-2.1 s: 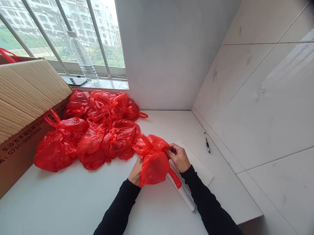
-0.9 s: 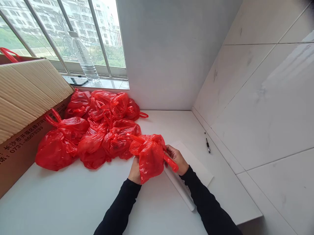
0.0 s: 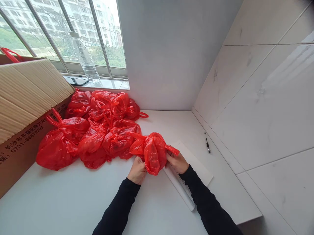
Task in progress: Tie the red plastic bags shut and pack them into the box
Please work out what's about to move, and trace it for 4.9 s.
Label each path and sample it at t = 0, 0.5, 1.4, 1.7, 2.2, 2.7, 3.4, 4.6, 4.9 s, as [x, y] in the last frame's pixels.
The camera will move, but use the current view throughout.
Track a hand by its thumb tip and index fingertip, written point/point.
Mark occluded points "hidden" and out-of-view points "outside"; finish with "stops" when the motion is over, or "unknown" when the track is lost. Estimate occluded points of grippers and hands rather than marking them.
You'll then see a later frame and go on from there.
red plastic bag: [154, 153] [149, 153] [152, 147] [156, 154] [154, 168] [142, 181] [135, 194] [109, 214] [100, 229]
left hand: [159, 163]/[158, 149] [154, 158]/[152, 154] [158, 155]/[160, 154] [159, 164]/[156, 180] [141, 150]/[143, 150] [101, 177]/[106, 189] [96, 188]/[109, 178] [101, 205]/[91, 188] [87, 208]/[83, 187]
right hand: [163, 152]/[160, 151] [160, 160]/[157, 155] [163, 150]/[165, 142] [168, 146]/[165, 148] [168, 154]/[166, 162] [162, 155]/[154, 158] [162, 169]/[154, 167] outside outside/[103, 215]

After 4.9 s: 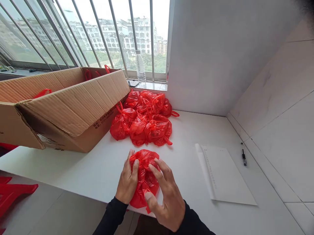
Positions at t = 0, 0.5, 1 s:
left hand: [138, 161]/[134, 150] [143, 165]/[143, 153] [144, 164]/[141, 152]
right hand: [148, 191]/[148, 167] [147, 176]/[148, 158] [148, 175]/[150, 158]

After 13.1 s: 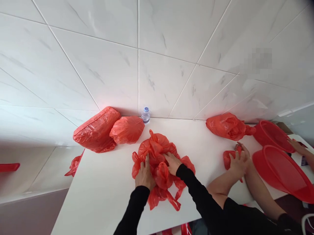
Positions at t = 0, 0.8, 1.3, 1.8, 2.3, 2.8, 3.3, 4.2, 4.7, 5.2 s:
bunch of red plastic bags: [159, 168] [159, 173] [154, 174] [151, 175] [153, 189] [143, 207] [149, 210] outside hidden hidden
left hand: [155, 172]/[147, 155] [147, 178]/[145, 168] [144, 184]/[142, 172] [144, 182]/[142, 172] [149, 189]/[147, 187] [137, 212]/[134, 206] [139, 218]/[135, 217] outside unknown
right hand: [163, 163]/[161, 154] [184, 186]/[182, 171] [166, 160]/[161, 154] [206, 143]/[205, 138] [232, 166]/[227, 159] unknown

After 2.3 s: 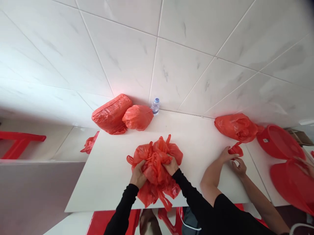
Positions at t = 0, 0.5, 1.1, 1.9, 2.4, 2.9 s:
bunch of red plastic bags: [156, 170] [147, 181] [151, 186] outside hidden hidden
left hand: [153, 169]/[151, 167] [141, 184]/[139, 179] [143, 189]/[139, 188] outside unknown

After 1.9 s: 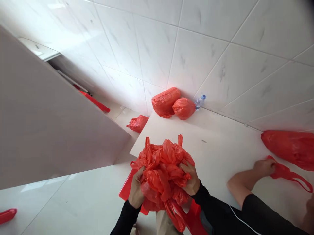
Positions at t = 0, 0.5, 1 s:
bunch of red plastic bags: [162, 176] outside hidden
left hand: [158, 186]/[154, 176] outside unknown
right hand: [176, 178]/[183, 179] outside unknown

